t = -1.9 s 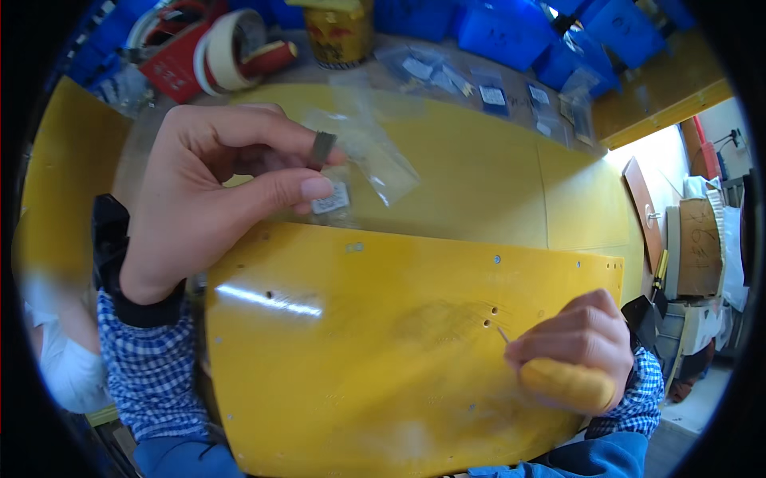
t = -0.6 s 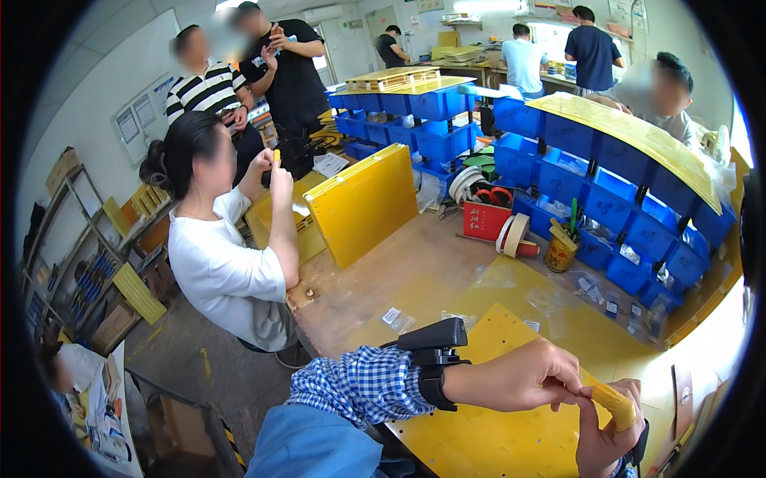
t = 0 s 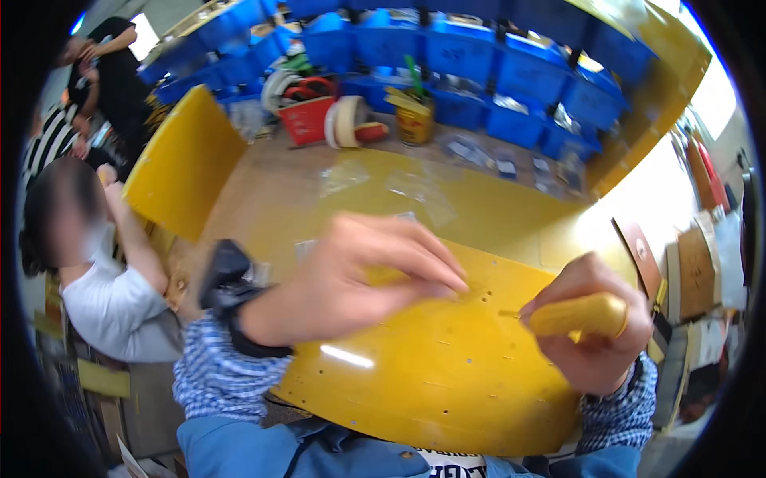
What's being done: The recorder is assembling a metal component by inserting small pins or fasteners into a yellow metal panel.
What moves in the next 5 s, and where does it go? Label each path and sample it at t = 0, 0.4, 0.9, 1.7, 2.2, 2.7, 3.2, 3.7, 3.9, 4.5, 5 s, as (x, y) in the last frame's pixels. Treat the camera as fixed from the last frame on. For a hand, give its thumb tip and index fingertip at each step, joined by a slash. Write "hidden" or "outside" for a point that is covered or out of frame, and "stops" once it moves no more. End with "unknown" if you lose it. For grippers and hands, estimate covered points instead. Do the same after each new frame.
dark bundle of thin metal pins: hidden (387, 167) (401, 186) (396, 188) (394, 189) (393, 189) (397, 187) stops
small silvery bundle of thin metal pins: (511, 314) (532, 281) (522, 306) (517, 296) (516, 289) (514, 298) (517, 290) (514, 298) (513, 300) (512, 306) (522, 306)
left hand: (437, 289)/(456, 284) (385, 182)/(383, 178) (402, 201)/(406, 192) (399, 204)/(400, 195) (397, 205)/(395, 193) (399, 204)/(390, 194) (403, 206)/(394, 194) (405, 206)/(397, 197) (404, 205)/(394, 195) (402, 204)/(394, 195) (406, 204)/(400, 193)
right hand: (543, 320)/(543, 315) (548, 301)/(544, 298) (547, 319)/(538, 324) (541, 323)/(534, 301) (528, 318)/(524, 306) (534, 327)/(530, 309) (528, 323)/(525, 308) (525, 329)/(522, 313) (522, 330)/(518, 316) (531, 333)/(524, 324) (542, 329)/(535, 316)

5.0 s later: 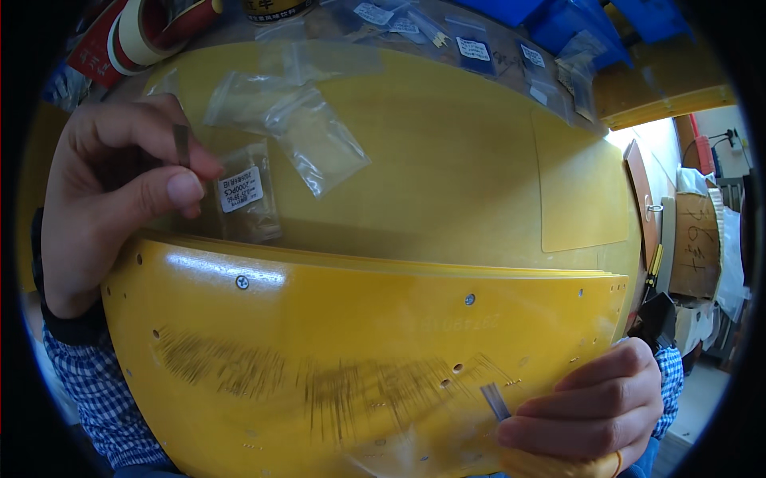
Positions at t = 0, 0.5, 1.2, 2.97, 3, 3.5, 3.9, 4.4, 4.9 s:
dark bundle of thin metal pins: (182, 146) (170, 156) (168, 161) hidden hidden (175, 162) stops
small silvery bundle of thin metal pins: (496, 403) (489, 377) (496, 363) (496, 358) (497, 362) (493, 366) (499, 350) (491, 360) (497, 349)
left hand: (197, 194)/(185, 166) (187, 196)/(182, 171) (184, 200)/(176, 175) (179, 200)/(162, 169) (189, 200)/(170, 170) (190, 197)/(182, 181) (187, 198)/(177, 177) (189, 201)/(179, 180) (188, 201)/(186, 186)
right hand: (530, 464)/(521, 453) (514, 447)/(508, 430) (526, 437)/(521, 415) (557, 410)/(536, 409) (546, 397)/(521, 404) (541, 406)/(514, 413) (530, 395)/(508, 398) (530, 400)/(510, 410) (534, 393)/(515, 403)

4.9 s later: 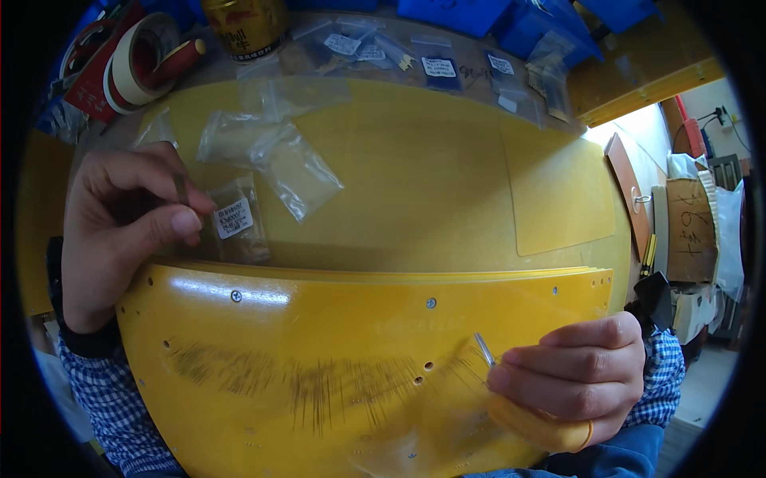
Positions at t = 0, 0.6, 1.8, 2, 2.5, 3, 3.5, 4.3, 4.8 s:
small silvery bundle of thin metal pins: (485, 350) (495, 360) (493, 346) (495, 369) (496, 352) (484, 367) (487, 356) (492, 356) (487, 383)
left hand: (193, 220)/(191, 207) (190, 220)/(186, 203) (197, 215)/(197, 202) (199, 215)/(197, 198) (196, 214)/(193, 201) (192, 216)/(190, 203) (196, 215)/(193, 201) (197, 209)/(193, 191) (192, 208)/(190, 194)
right hand: (523, 392)/(504, 403) (530, 402)/(516, 407) (526, 400)/(517, 395) (527, 402)/(516, 411) (522, 393)/(509, 399) (519, 417)/(505, 411) (522, 393)/(509, 399) (519, 406)/(505, 417) (525, 425)/(510, 428)

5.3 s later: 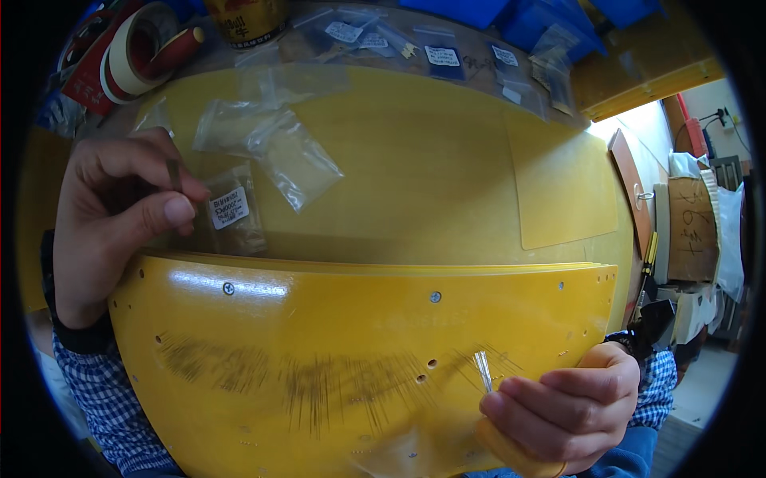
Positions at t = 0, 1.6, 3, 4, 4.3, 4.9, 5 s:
dark bundle of thin metal pins: (175, 176) (183, 173) (179, 173) (188, 170) stops
small silvery bundle of thin metal pins: (483, 372) (492, 366) (468, 371) (462, 357) (475, 377) (476, 365) (476, 351)
left hand: (188, 207)/(188, 194) (196, 206)/(184, 180) (193, 213)/(179, 182) (202, 205)/(196, 189) (199, 210)/(189, 186) (197, 211)/(187, 179) (199, 211)/(189, 180)
right hand: (505, 434)/(495, 423) (519, 394)/(503, 398) (502, 435)/(491, 424) (501, 419)/(482, 418) (498, 446)/(490, 424) (495, 423)/(485, 420) (504, 407)/(489, 412)

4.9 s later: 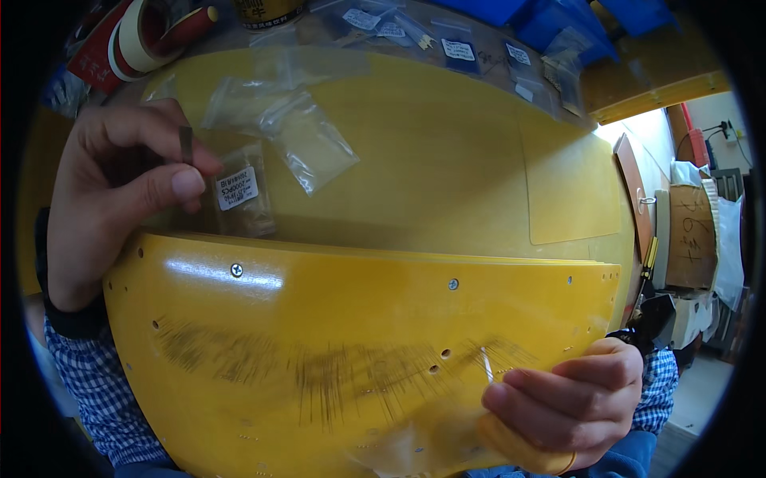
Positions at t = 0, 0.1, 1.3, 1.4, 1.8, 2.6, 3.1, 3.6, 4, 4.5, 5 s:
dark bundle of thin metal pins: (187, 146) (188, 145) (184, 144) (189, 142) (187, 143) (182, 144) (181, 139) (224, 264) (288, 366) (362, 444) (345, 442)
small silvery bundle of thin metal pins: (487, 366) (487, 351) (495, 362) (495, 355) (495, 387) hidden hidden hidden hidden hidden hidden
right hand: (505, 426)/(496, 423) (515, 410)/(500, 415) (512, 417)/(499, 418) (515, 408)/(500, 412) (519, 451)/(509, 434) (519, 438)/(509, 420) (527, 406)/(507, 419) (512, 420)/(546, 391) outside outside outside

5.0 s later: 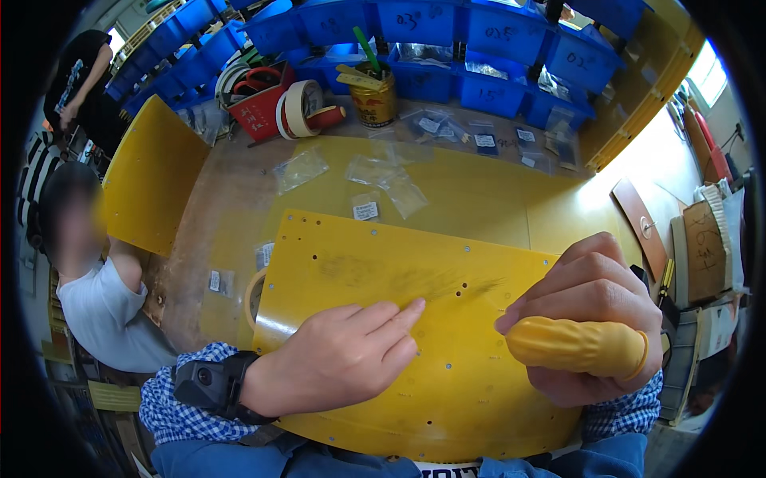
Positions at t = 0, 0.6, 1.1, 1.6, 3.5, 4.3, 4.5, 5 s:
dark bundle of thin metal pins: (400, 357) (387, 358) (380, 379) (372, 401) hidden (481, 324) (482, 310) (475, 309)
left hand: (393, 343)/(391, 336) (368, 354)/(360, 346) (336, 363)/(335, 354) (353, 385)/(357, 379) (387, 467)/(404, 465) (348, 179)/(351, 181) (360, 186)/(364, 190) (354, 190)/(347, 199)
right hand: (522, 340)/(524, 332) (524, 338)/(527, 344) (527, 343)/(526, 348) (476, 374)/(450, 384) outside (514, 354)/(501, 343) (520, 325)/(504, 330) (505, 342)/(494, 330)

